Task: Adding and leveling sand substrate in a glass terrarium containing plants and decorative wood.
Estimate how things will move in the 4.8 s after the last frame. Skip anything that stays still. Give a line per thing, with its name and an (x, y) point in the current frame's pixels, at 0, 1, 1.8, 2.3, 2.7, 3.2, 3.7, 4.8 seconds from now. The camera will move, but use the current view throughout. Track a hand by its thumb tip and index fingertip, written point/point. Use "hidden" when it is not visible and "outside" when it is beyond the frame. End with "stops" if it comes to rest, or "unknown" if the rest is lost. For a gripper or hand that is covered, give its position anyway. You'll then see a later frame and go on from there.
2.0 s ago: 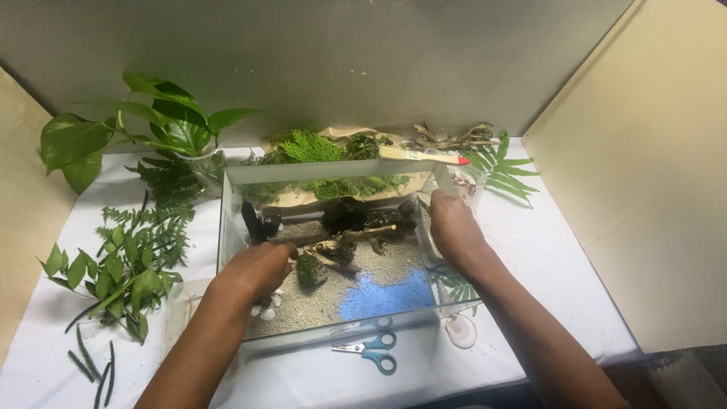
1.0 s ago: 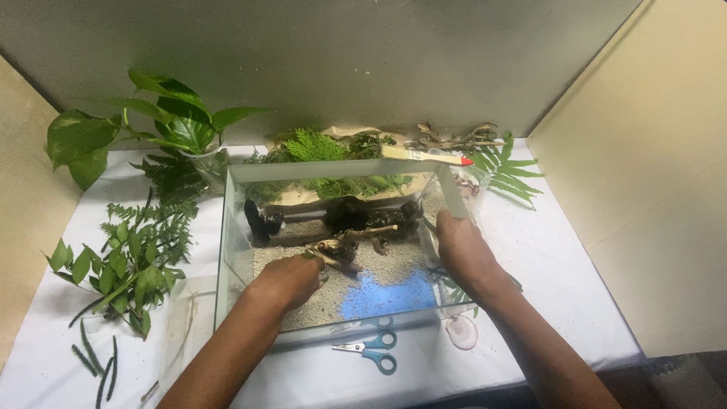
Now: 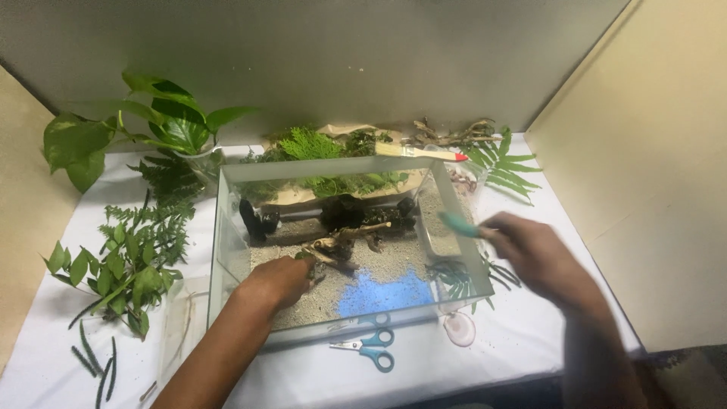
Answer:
teal plastic tool: (459, 224) hidden hidden hidden hidden hidden (415, 270) (413, 278)
thin silvery spoon: hidden hidden (477, 218) (483, 204) hidden hidden hidden hidden
left hand: (306, 284)/(311, 270) (308, 286)/(304, 283) (281, 235)/(287, 235) (282, 231)/(288, 225) (279, 230)/(286, 226) (277, 234)/(287, 226) (281, 234)/(288, 228) (283, 235)/(286, 228)
right hand: (487, 235)/(482, 233) (472, 242)/(472, 247) (486, 227)/(489, 226) (501, 213)/(504, 212) (449, 255)/(457, 261) (431, 265)/(424, 267) (421, 264)/(417, 276) (425, 282)/(429, 289)

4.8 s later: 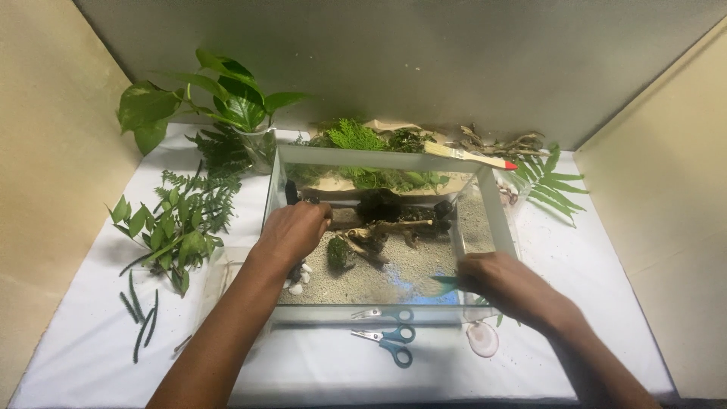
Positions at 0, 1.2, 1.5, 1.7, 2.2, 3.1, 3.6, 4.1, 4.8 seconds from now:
teal plastic tool: (446, 281) (355, 231) (353, 221) (340, 186) (336, 184) (338, 193) (341, 201) (371, 205) (344, 191)
thin silvery spoon: hidden hidden (414, 224) (387, 268) hidden hidden (317, 308) (330, 315) (330, 315)
left hand: (323, 221)/(326, 215) (336, 251)/(356, 239) (318, 236)/(341, 217) (325, 210)/(330, 216) (325, 211)/(325, 225) (327, 216)/(324, 228) (325, 231)/(329, 207) (380, 218)/(387, 224) (330, 205)/(340, 209)
right hand: (459, 286)/(462, 294) (404, 230)/(403, 225) (409, 242)/(410, 261) (386, 289)/(382, 290) (384, 306)/(386, 305) (331, 304)/(338, 303) (320, 309)/(329, 312) (413, 229)/(391, 186) (561, 155)/(555, 146)

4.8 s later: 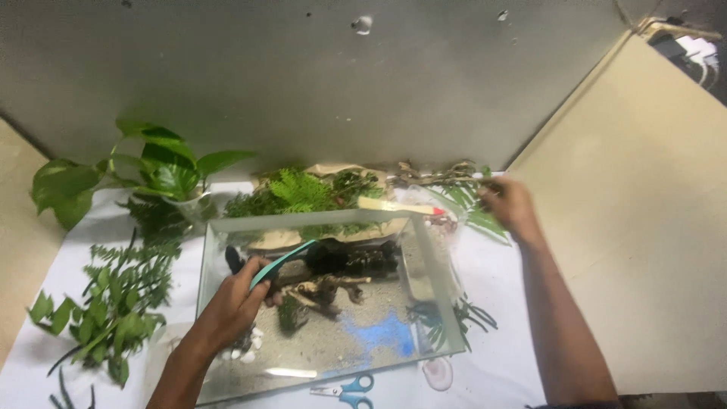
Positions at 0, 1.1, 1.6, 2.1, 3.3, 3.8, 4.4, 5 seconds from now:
teal plastic tool: (279, 261) (274, 253) (274, 255) (276, 253) (261, 237) (266, 239) stops
left hand: (266, 280)/(277, 280) (263, 276)/(264, 278) (263, 277)/(263, 286) (264, 275)/(267, 270) (249, 266)/(257, 263) (248, 271)/(256, 270) stops
right hand: (483, 194)/(477, 185) (434, 217)/(437, 226) (429, 221)/(439, 227) (434, 214)/(441, 229) (338, 321)/(329, 318) (315, 338)/(312, 340) stops

